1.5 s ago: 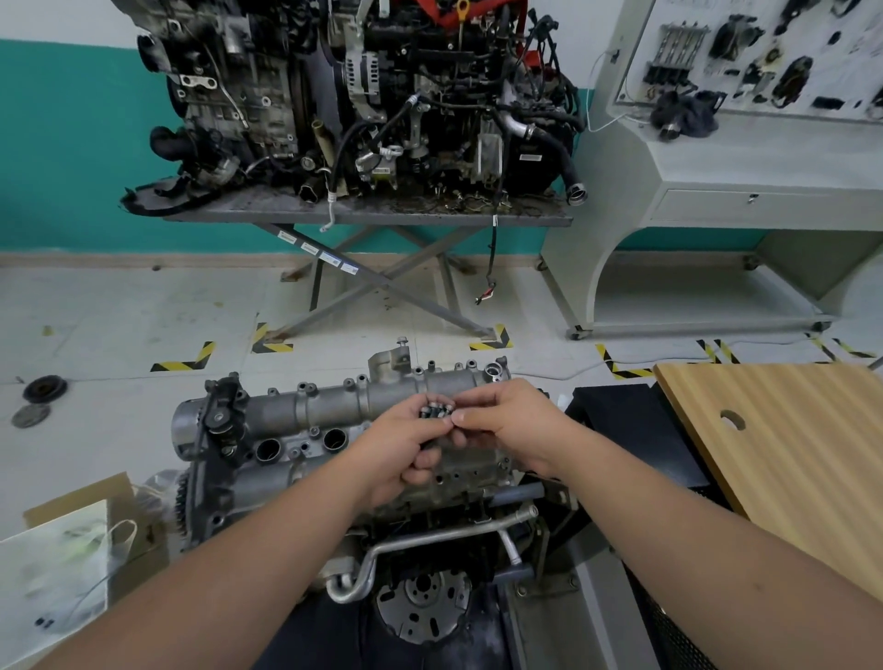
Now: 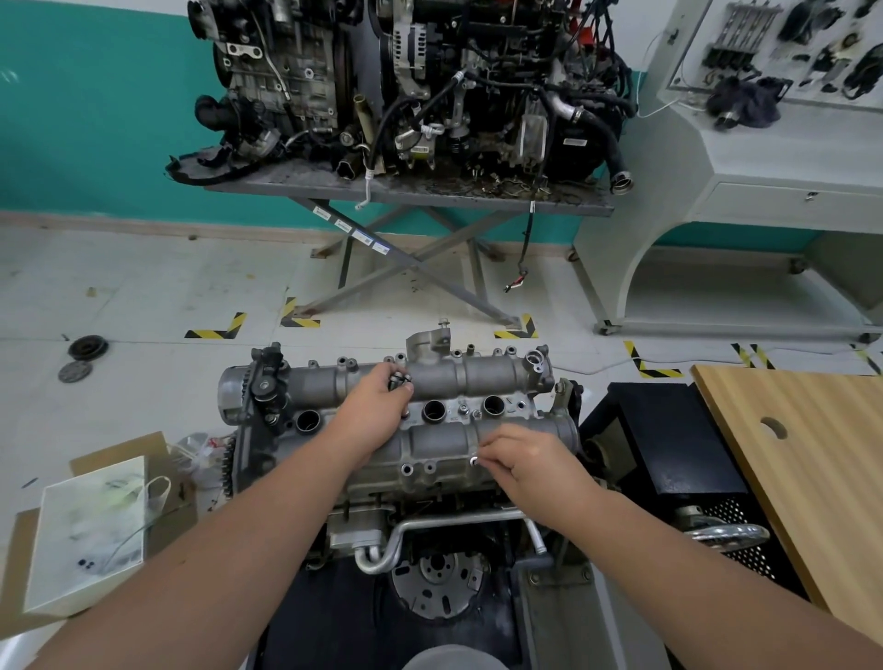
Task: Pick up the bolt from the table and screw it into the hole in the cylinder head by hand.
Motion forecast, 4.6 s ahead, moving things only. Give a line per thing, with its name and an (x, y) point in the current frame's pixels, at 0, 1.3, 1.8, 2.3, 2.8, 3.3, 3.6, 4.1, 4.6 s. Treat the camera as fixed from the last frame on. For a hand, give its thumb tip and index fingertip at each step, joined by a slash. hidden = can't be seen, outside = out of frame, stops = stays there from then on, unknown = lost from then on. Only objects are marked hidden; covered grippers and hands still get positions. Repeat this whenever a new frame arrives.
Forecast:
bunch of steel bolts: (397, 380) (410, 392) (309, 386) (307, 409) (310, 407) (304, 406) (294, 398) (303, 403) (309, 402)
steel bolt: hidden hidden (407, 445) (406, 456) (398, 471) (398, 465) (397, 463) (399, 464) hidden
left hand: (406, 381)/(410, 376) (427, 410)/(435, 392) (320, 384)/(331, 376) (319, 410)/(327, 404) (321, 413)/(330, 407) (314, 406)/(320, 398) (303, 396)/(307, 384) (312, 403)/(319, 398) (314, 408)/(324, 404)
right hand: (482, 461)/(477, 457) (423, 404)/(418, 406) (419, 421)/(414, 417) (418, 437)/(411, 428) (405, 462)/(404, 465) (401, 460)/(405, 478) (404, 461)/(404, 478) (408, 455)/(409, 452) (411, 464)/(410, 459)

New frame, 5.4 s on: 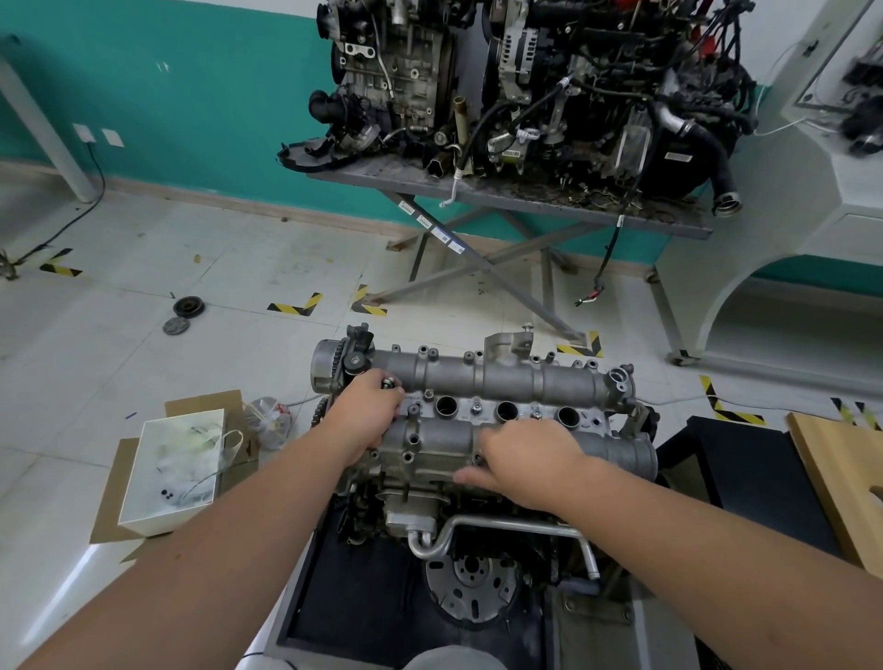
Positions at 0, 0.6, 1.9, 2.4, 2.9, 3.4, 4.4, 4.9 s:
bunch of steel bolts: (390, 383) (390, 382) (364, 381) (351, 385) (352, 388) (352, 389) (353, 393) (441, 379)
steel bolt: hidden hidden (399, 388) (412, 444) (406, 443) (406, 438) (408, 446) hidden
left hand: (394, 390)/(402, 388) (395, 390)/(403, 386) (377, 387)/(394, 374) (359, 393)/(371, 377) (363, 396)/(373, 380) (363, 396)/(374, 381) (365, 400)/(375, 384) (463, 391)/(479, 374)
right hand: (456, 471)/(502, 462) (486, 462)/(481, 470) (418, 368)/(417, 367) (414, 443)/(414, 443) (407, 440)/(407, 439) (414, 430)/(413, 427) (418, 467)/(406, 467) (446, 381)/(437, 377)

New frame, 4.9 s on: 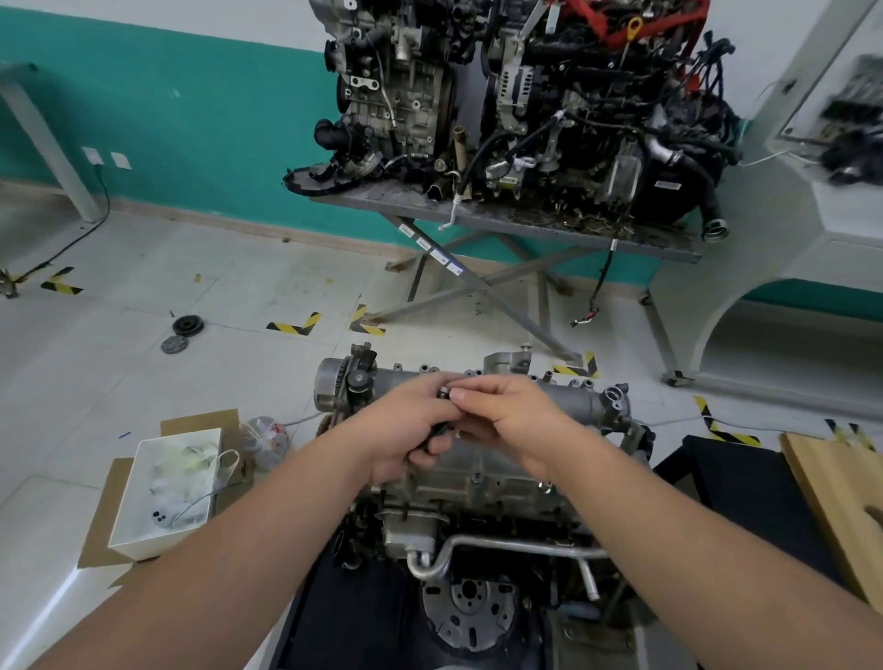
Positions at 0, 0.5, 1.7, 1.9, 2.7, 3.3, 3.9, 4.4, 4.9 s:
bunch of steel bolts: (444, 397) (525, 400) (496, 392) stops
steel bolt: hidden hidden (603, 371) (592, 368) (536, 373) stops
left hand: (465, 408)/(480, 392) (535, 413)/(554, 395) (501, 393)/(515, 391) (502, 394)/(516, 392) (508, 392)/(522, 391) (503, 398)/(515, 399) stops
right hand: (449, 398)/(441, 394) (542, 409)/(538, 395) (613, 352)/(611, 364) (603, 348)/(599, 348) (550, 370)/(535, 376) (544, 370)/(532, 374) (524, 376)/(539, 369) stops

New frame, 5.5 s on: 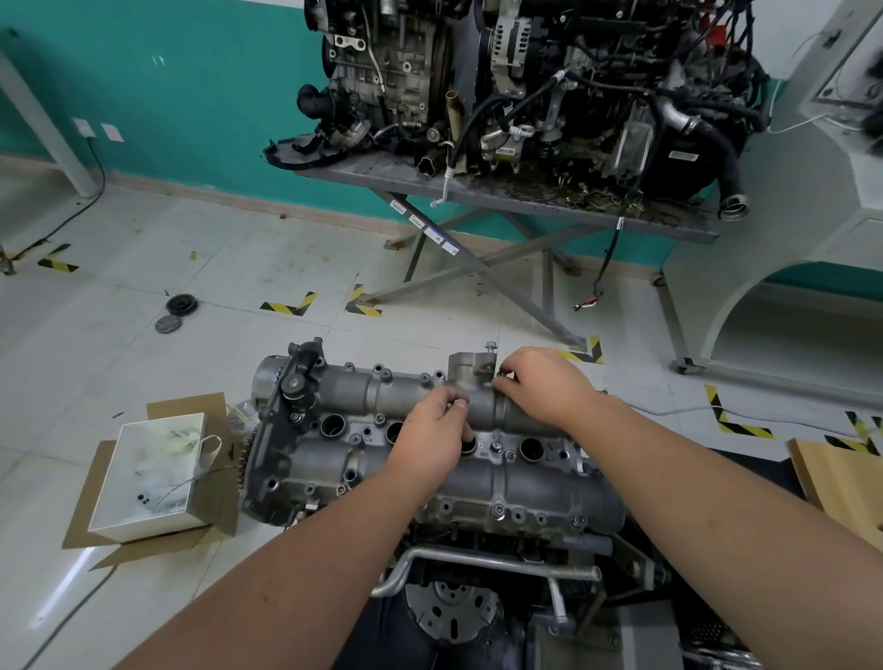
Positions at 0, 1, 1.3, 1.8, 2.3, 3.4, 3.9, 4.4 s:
steel bolt: hidden (451, 354) (437, 364) (442, 368) stops
steel bolt: hidden hidden hidden hidden hidden (361, 412) (372, 342) (375, 355)
left hand: (460, 400)/(475, 402) (356, 363)/(372, 369) (365, 380)/(378, 382) (349, 375)/(360, 378) (353, 381)/(366, 373) (349, 382)/(366, 383) (372, 297)/(366, 320) (369, 328)/(367, 344)
right hand: (495, 375)/(510, 380) (459, 332)/(463, 329) (444, 343)/(443, 347) (450, 344)/(450, 349) (464, 368)/(452, 380) (461, 365)/(458, 372) (458, 443)/(464, 427) (466, 442)/(467, 440)

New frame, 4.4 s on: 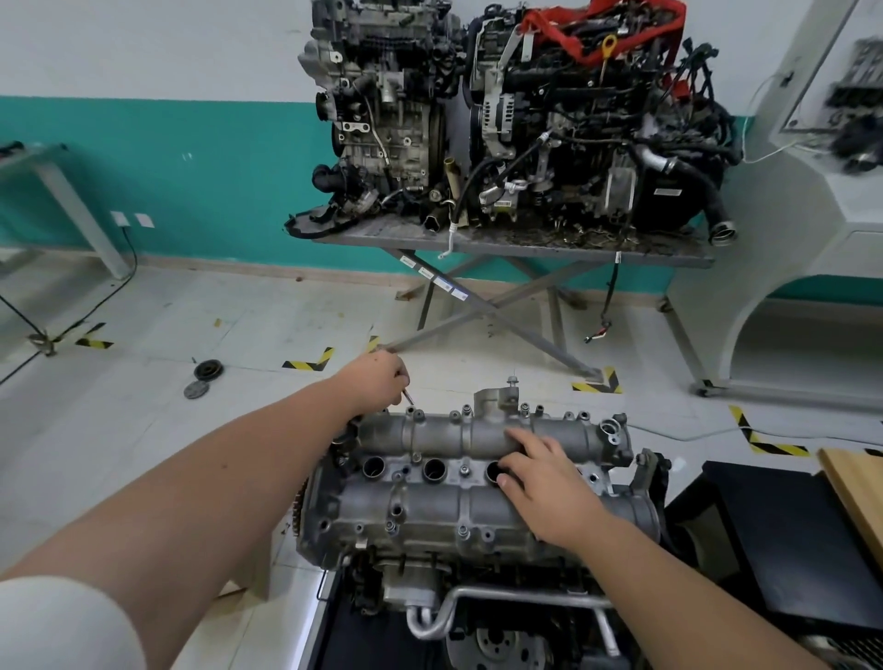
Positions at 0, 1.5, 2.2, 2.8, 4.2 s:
left hand: (401, 374)/(399, 388) (429, 388)/(441, 370) (468, 423)/(469, 419) (638, 497)/(646, 483) outside
right hand: (499, 472)/(500, 471) (495, 475)/(498, 474) (495, 469)/(497, 462) (648, 522)/(643, 520) outside

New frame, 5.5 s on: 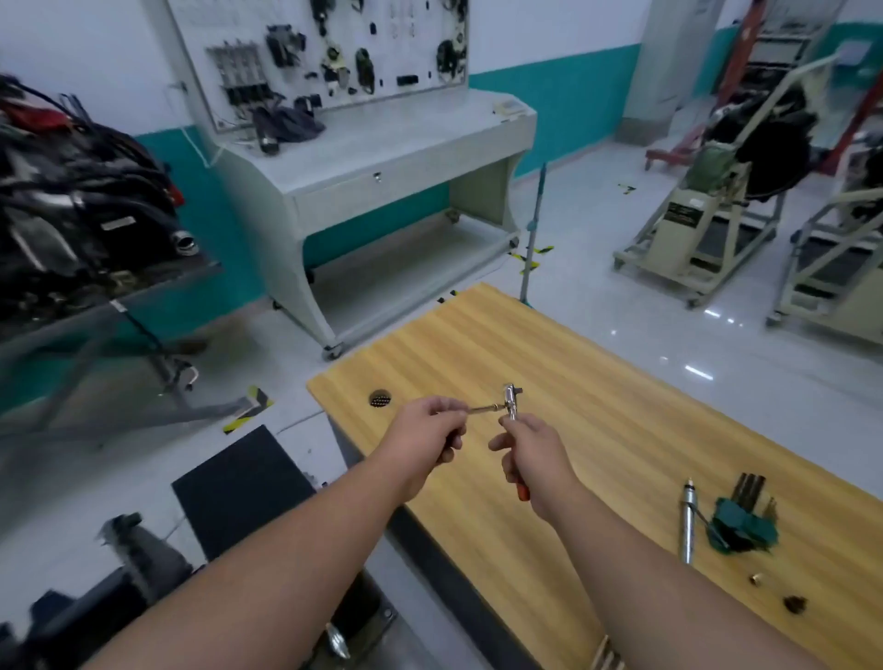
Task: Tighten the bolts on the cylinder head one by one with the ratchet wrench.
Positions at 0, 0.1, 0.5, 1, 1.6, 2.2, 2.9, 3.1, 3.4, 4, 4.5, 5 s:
red-handled ratchet wrench: (517, 445) (443, 442) outside hidden hidden hidden hidden hidden hidden hidden hidden hidden
steel socket extension bar: (472, 412) (408, 404) outside outside outside outside outside outside outside outside outside outside
left hand: (460, 419)/(466, 415) (385, 398)/(394, 396) outside outside outside outside outside outside outside outside outside outside
right hand: (507, 423)/(498, 426) (447, 416)/(439, 415) outside outside outside outside outside outside outside outside outside outside

